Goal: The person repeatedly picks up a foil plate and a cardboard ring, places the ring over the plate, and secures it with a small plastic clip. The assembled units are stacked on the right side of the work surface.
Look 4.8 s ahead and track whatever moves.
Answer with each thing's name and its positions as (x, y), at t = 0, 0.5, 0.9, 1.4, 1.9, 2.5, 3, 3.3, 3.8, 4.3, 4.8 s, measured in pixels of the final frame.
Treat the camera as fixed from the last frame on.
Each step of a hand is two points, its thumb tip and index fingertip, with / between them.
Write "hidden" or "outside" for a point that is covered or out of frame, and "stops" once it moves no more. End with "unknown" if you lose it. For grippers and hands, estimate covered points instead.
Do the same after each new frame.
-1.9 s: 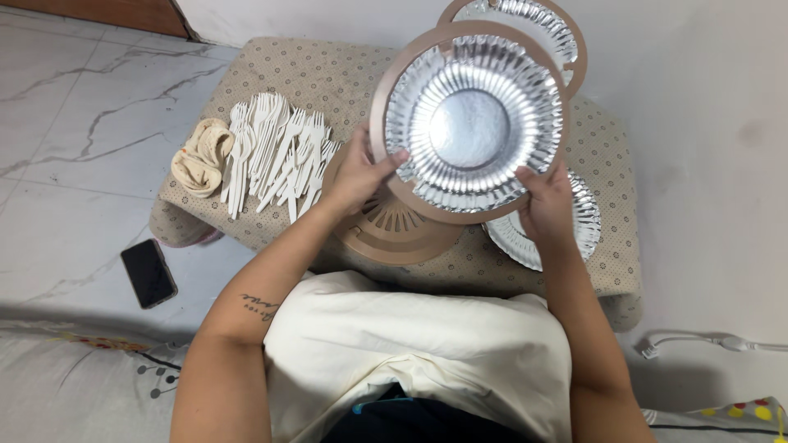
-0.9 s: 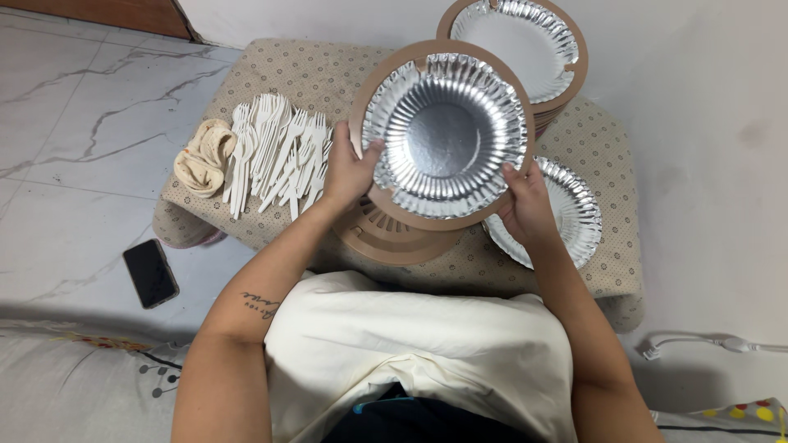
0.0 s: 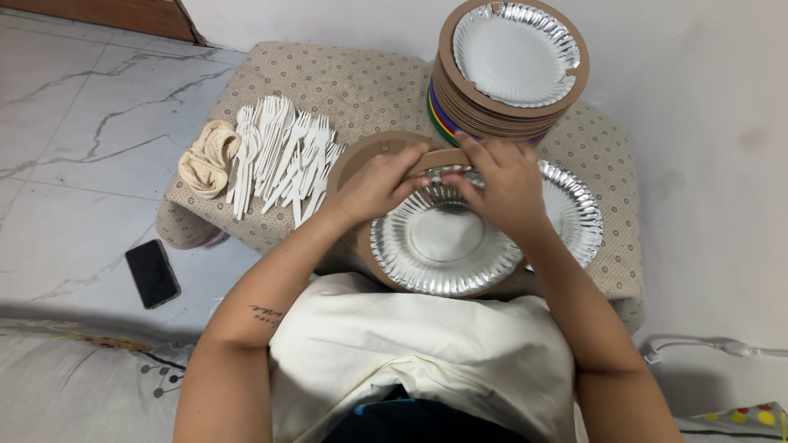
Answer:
brown round plate holder: (441, 224) (482, 163) (484, 146) (464, 153) (465, 196) (474, 197) (475, 201) (477, 198) (478, 200) (453, 218) (434, 229)
silver foil plate: (445, 231) (478, 167) (481, 150) (464, 154) (469, 197) (475, 198) (477, 202) (478, 200) (475, 203) (451, 224) (436, 237)
left hand: (431, 180)/(437, 142) (408, 168)/(410, 163) (402, 162)/(407, 161) (398, 155)/(405, 164) (410, 166)/(420, 181) (418, 176)/(425, 186) (420, 175)/(426, 188) (419, 177)/(427, 180) (420, 196)/(425, 176) (413, 193)/(409, 176) (410, 187)/(408, 169)
right hand: (454, 180)/(473, 134) (547, 146)/(558, 144) (546, 153)/(551, 158) (506, 167)/(552, 152) (425, 188)/(427, 173) (424, 195)/(428, 179) (424, 194)/(430, 185) (423, 192)/(429, 179) (432, 188)/(431, 175) (431, 179)/(428, 174) (425, 178)/(435, 148)

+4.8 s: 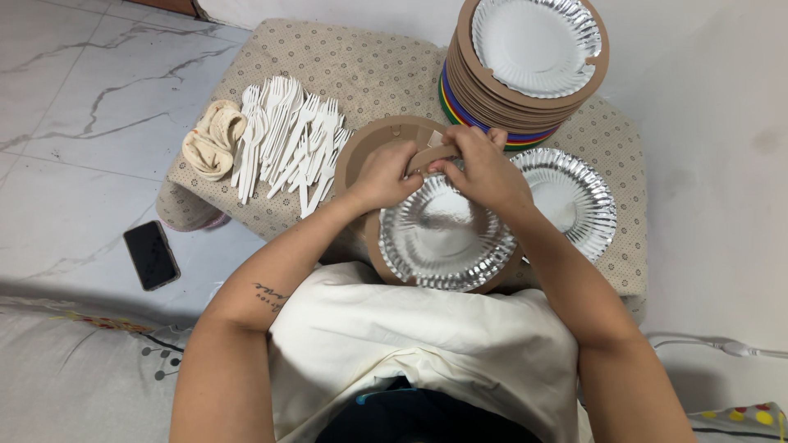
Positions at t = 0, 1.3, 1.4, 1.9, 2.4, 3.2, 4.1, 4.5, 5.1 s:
brown round plate holder: (445, 220) (442, 147) (441, 131) (449, 117) (535, 42) (542, 44) stops
silver foil plate: (446, 229) (444, 147) (442, 130) (451, 119) (536, 38) (546, 39) stops
brown round plate holder: (392, 183) (392, 183) (392, 183) (392, 183) (392, 183) (422, 175) (452, 155) stops
silver foil plate: (557, 206) (557, 206) (557, 206) (557, 206) (557, 206) (556, 209) (593, 147) (493, 144) (477, 158)
left hand: (419, 177)/(417, 159) (375, 124)/(376, 118) (368, 116)/(368, 107) (381, 135)/(374, 99) (387, 132)/(362, 102) (360, 156)/(341, 123) (381, 144)/(371, 103) (381, 141)/(370, 107) (383, 143)/(373, 111)
right hand: (436, 168)/(447, 138) (520, 129)/(532, 112) (528, 136)/(527, 124) (511, 152)/(519, 127) (575, 108)/(604, 93) (590, 194)/(612, 187) (612, 152)/(635, 125) (528, 154)/(538, 137) (519, 161)/(528, 145)

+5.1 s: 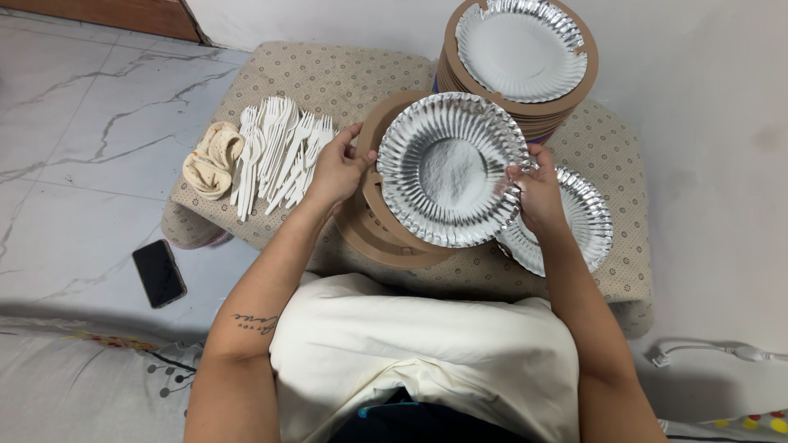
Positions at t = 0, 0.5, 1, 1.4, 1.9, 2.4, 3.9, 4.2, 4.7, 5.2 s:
brown round plate holder: (425, 172) (431, 172) (439, 171) (437, 172) (436, 170) (495, 88) (474, 128) (475, 126) (468, 197) (460, 219)
silver foil plate: (453, 170) (440, 173) (440, 172) (438, 173) (436, 167) (496, 86) (481, 126) (480, 125) (465, 202) (462, 223)
left hand: (375, 155)/(364, 124) (367, 138)/(376, 139) (358, 128)/(371, 129) (379, 148)/(375, 127) (377, 140)/(371, 114) (420, 164)/(426, 156) (414, 164)/(421, 164) (416, 169)/(423, 165) (403, 149)/(415, 147) (427, 197)/(425, 143)
right hand: (512, 166)/(520, 149) (489, 174)/(500, 156) (498, 168)/(519, 136) (493, 176)/(517, 148) (516, 162)/(511, 158) (529, 154)/(542, 135) (440, 193)/(434, 160) (433, 196)/(461, 140) (488, 154)/(529, 100) (475, 163)/(502, 130)

